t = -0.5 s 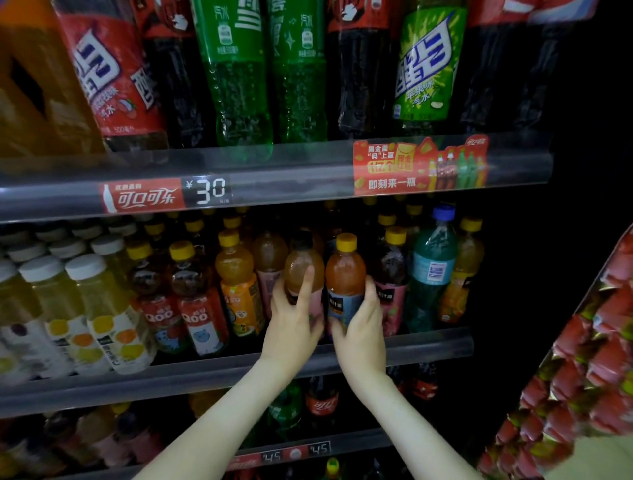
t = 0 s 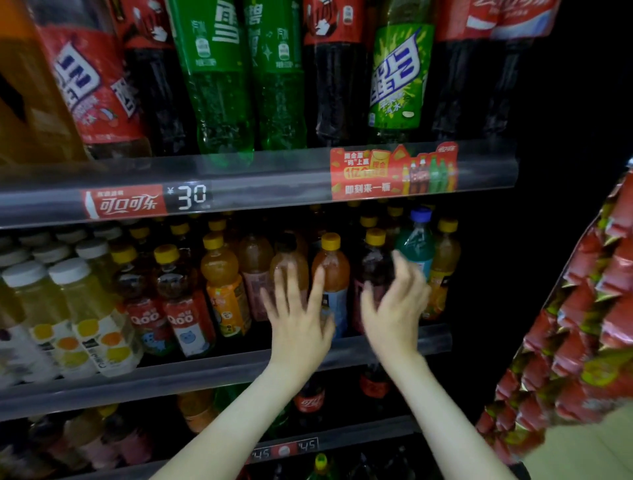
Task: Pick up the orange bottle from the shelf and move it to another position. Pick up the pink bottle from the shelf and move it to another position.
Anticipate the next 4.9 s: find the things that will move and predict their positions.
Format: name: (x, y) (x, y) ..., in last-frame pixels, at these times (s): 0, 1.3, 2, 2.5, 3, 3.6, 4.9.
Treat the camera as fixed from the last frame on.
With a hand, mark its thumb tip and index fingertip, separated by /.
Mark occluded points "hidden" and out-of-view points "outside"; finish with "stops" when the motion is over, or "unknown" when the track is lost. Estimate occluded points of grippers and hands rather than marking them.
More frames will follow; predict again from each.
teal soda bottle with blue cap: (415, 255) (32, 195) outside outside outside outside outside
left hand: (333, 319)/(313, 262) (149, 296)/(13, 176) outside outside outside unknown
right hand: (369, 284)/(399, 252) (14, 261)/outside outside outside outside outside outside

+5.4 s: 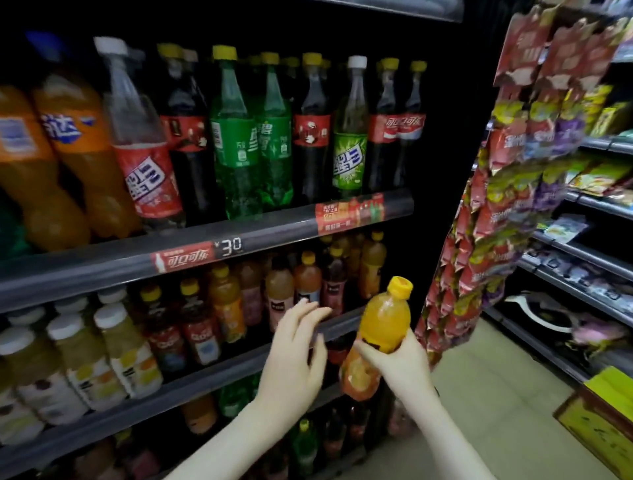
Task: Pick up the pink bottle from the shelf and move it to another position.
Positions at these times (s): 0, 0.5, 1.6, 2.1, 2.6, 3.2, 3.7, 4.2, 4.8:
orange juice bottle with yellow cap: (314, 302) (382, 282) (353, 282) (353, 282) hidden hidden hidden hidden hidden

